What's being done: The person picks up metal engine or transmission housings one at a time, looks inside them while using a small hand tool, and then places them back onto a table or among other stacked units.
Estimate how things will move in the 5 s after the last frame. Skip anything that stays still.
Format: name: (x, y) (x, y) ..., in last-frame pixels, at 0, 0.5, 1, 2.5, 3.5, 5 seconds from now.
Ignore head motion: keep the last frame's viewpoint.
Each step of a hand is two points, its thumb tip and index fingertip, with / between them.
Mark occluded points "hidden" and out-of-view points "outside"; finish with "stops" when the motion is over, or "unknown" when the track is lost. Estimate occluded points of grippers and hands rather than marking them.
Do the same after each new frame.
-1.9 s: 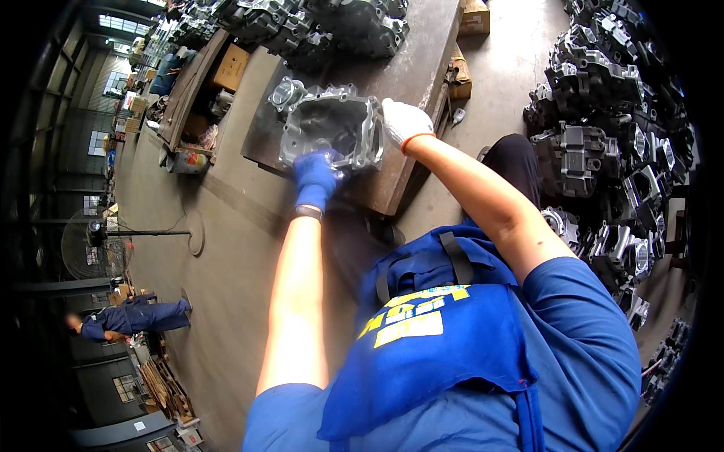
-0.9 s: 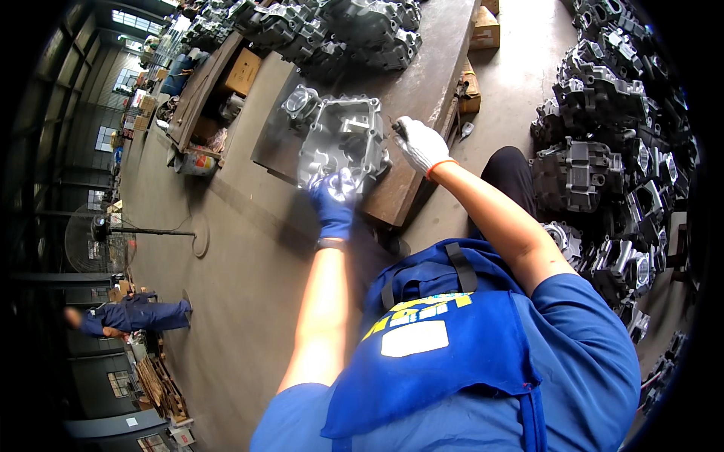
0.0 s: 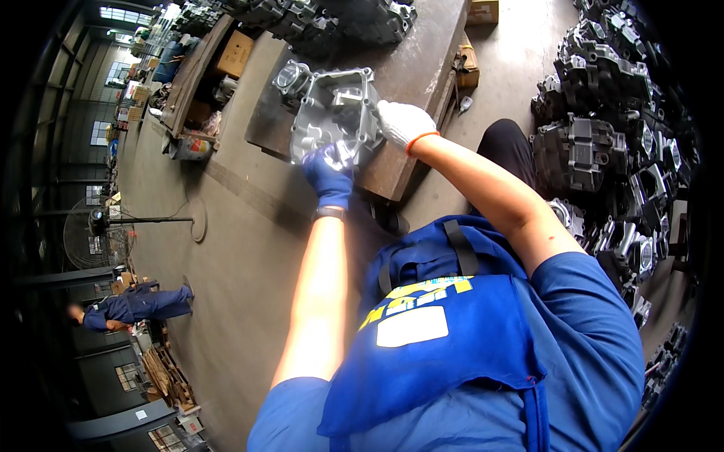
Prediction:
cast aluminium engine housing: (336, 118) (340, 122) (357, 126) (360, 107) (362, 101) (345, 108)
small dark-handled hand tool: (377, 107) (382, 128) (438, 105) (411, 96) (437, 96) (387, 114)
left hand: (340, 140)/(339, 154) (346, 134)/(346, 145) (345, 116)/(346, 107) (362, 125)/(356, 140) (339, 107)/(343, 109) (350, 129)/(350, 143)
right hand: (384, 115)/(387, 115) (389, 140)/(392, 137) (435, 116)/(440, 106) (415, 104)/(413, 100) (436, 104)/(434, 97) (391, 121)/(397, 119)

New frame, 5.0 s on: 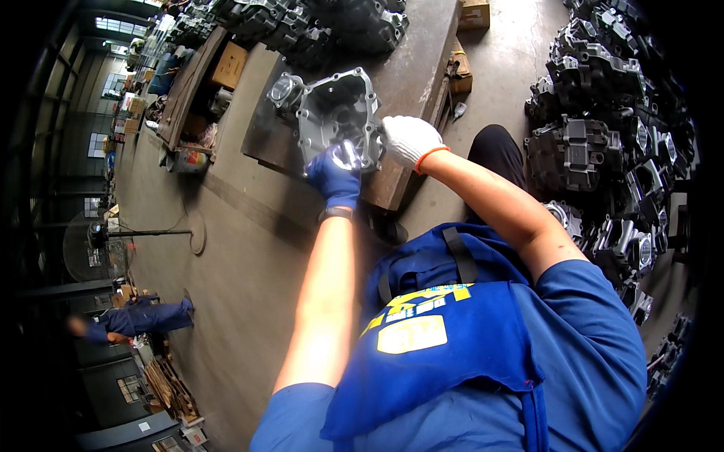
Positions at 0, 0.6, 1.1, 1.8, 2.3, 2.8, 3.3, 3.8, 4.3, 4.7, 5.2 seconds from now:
cast aluminium engine housing: (339, 122) (341, 120) (388, 120) (645, 220) (651, 216) (642, 207) (645, 198) (632, 189) stops
cast aluminium engine housing: (287, 94) (287, 94) (287, 94) (287, 94) (287, 94) (287, 94) (287, 94) (319, 103) (347, 112) (331, 129) (320, 132)
small dark-handled hand tool: (382, 124) (400, 159) (460, 130) (672, 254) hidden hidden hidden hidden hidden (352, 87) (410, 101)
left hand: (345, 141)/(346, 155) (351, 143)/(346, 155) (312, 108)/(317, 107) (493, 92)/(521, 99) (364, 129)/(386, 126) (357, 137)/(377, 133) (306, 112)/(285, 107) (298, 96)/(292, 91) (313, 143)/(319, 138) (309, 144)/(292, 136) (365, 161)/(337, 125)
right hand: (386, 132)/(392, 129) (399, 169)/(400, 161) (450, 147)/(454, 126) (660, 241)/(657, 233) (671, 218)/(666, 222) (663, 200)/(662, 209) (621, 182)/(631, 178) (508, 116)/(509, 105) (328, 86)/(325, 88) (342, 105)/(349, 92) (401, 108)/(410, 103)

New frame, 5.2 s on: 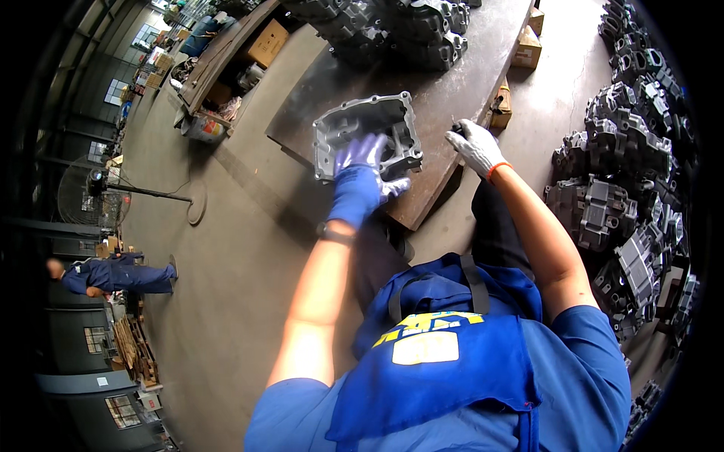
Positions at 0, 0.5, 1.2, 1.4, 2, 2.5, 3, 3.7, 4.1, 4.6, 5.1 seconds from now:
cast aluminium engine housing: (364, 138) (365, 140) (367, 139) (365, 139) (369, 138) (368, 139) (368, 137) (366, 138) (366, 138) (381, 136) (374, 133)
small dark-handled hand tool: (457, 129) (416, 106) (417, 129) (422, 156) (429, 113) (405, 95) (403, 95) (411, 148) (410, 152) (459, 133) (429, 107)
left hand: (401, 179)/(383, 136) (387, 174)/(382, 168) (384, 175)/(379, 167) (385, 172)/(377, 163) (372, 163)/(367, 177) (375, 163)/(368, 179) (375, 165)/(368, 178) (369, 162)/(365, 176) (375, 156)/(369, 170) (378, 130)/(381, 125) (386, 147)/(377, 159)
right hand: (448, 134)/(456, 131) (416, 107)/(422, 111) (422, 138)/(424, 138) (429, 169)/(428, 162) (424, 117)/(428, 111) (408, 99)/(411, 100) (407, 107)/(409, 108) (413, 156)/(415, 154) (419, 159)/(421, 159) (457, 140)/(460, 133) (434, 112)/(435, 112)

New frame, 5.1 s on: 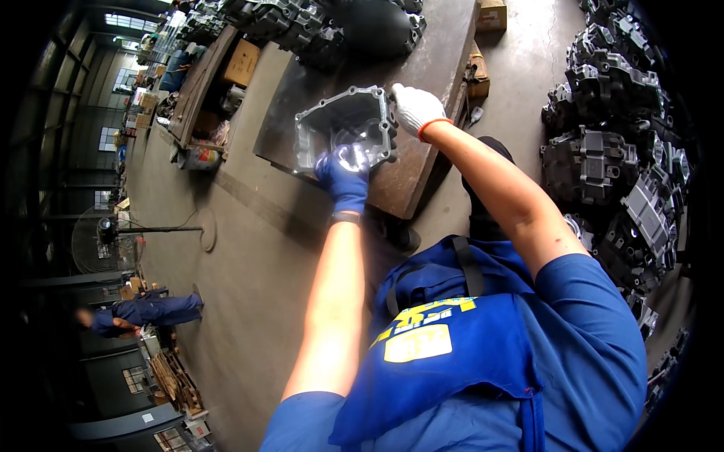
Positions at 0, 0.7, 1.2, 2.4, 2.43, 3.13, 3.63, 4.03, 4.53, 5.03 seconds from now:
small dark-handled hand tool: (394, 94) (390, 105) (394, 118) (413, 119) (412, 122) (380, 88) (380, 108) (373, 132) (369, 174) (452, 144)
left hand: (358, 144)/(353, 156) (354, 145)/(350, 158) (355, 140)/(351, 152) (359, 139)/(355, 150) (360, 137)/(356, 149) (343, 153)/(342, 169) (345, 144)/(347, 156) (344, 144)/(345, 154) (347, 145)/(348, 157) (310, 134)/(317, 132)
right hand: (400, 97)/(402, 97) (399, 109)/(398, 107) (401, 127)/(401, 124) (415, 128)/(415, 119) (413, 132)/(413, 122) (389, 92)/(389, 89) (384, 112)/(388, 113) (380, 138)/(384, 139) (381, 181)/(383, 175) (444, 158)/(448, 146)

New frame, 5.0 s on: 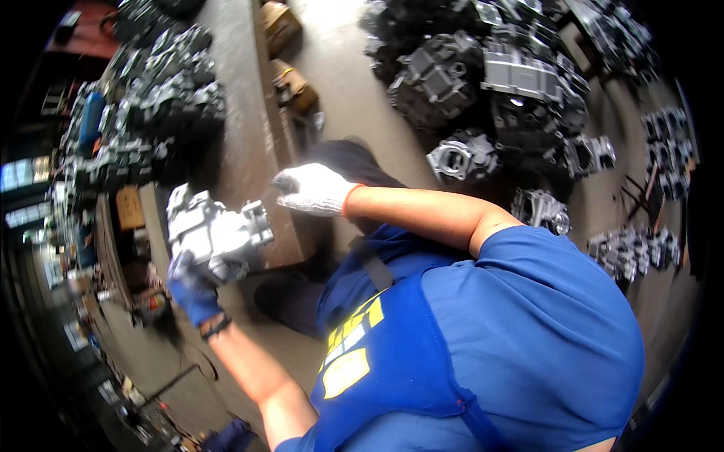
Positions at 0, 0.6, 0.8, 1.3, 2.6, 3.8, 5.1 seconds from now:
cast aluminium engine housing: (217, 234) (492, 145) (558, 184) (570, 216) (537, 189) hidden hidden
cast aluminium engine housing: (175, 111) (175, 111) (175, 111) (175, 111) (175, 111) (175, 111) (178, 137)
small dark-handled hand tool: (281, 183) (575, 129) (611, 173) hidden hidden (254, 143) (223, 129)
left hand: (186, 252)/(191, 247) (416, 169)/(415, 142) (438, 139)/(446, 124) (291, 180)/(301, 163) (252, 225)/(267, 209) (139, 151)/(132, 147) (122, 166)/(110, 161)
right hand: (280, 201)/(282, 186) (554, 148)/(538, 119) (594, 186)/(589, 166) (594, 211)/(594, 205) (550, 170)/(560, 174) (229, 130)/(230, 124) (200, 115)/(192, 111)

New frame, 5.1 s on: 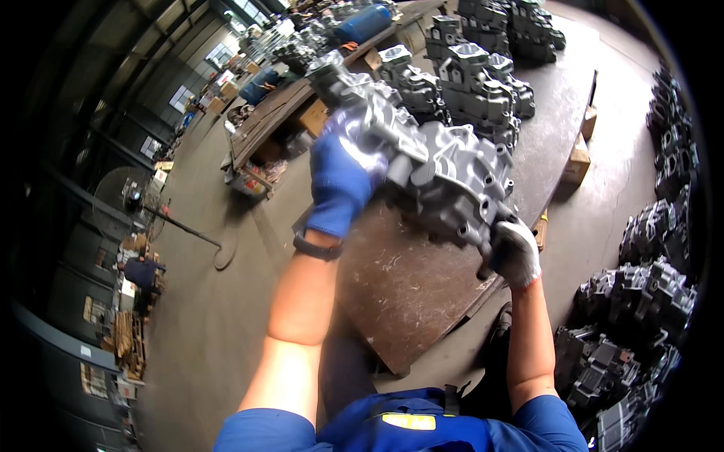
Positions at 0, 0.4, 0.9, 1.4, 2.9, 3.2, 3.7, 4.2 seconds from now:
cast aluminium engine housing: (441, 181) (445, 280) (421, 274) (385, 250) (393, 264) (394, 262) (394, 277) (393, 274)
small dark-handled hand tool: (490, 260) (455, 318) (473, 332) (483, 337) (445, 287) (441, 294) (472, 299) (444, 250)
left hand: (386, 155)/(380, 130) (396, 277)/(399, 266) (369, 279)/(362, 256) (407, 295)/(387, 252) (400, 315)/(400, 306) (400, 314)/(400, 307) (389, 309)/(389, 290) (395, 314)/(382, 328)
right hand: (492, 224)/(486, 200) (437, 270)/(433, 267) (456, 303)/(461, 285) (478, 329)/(480, 315) (449, 292)/(451, 287) (447, 305)/(449, 303) (460, 311)/(471, 297) (449, 257)/(451, 251)

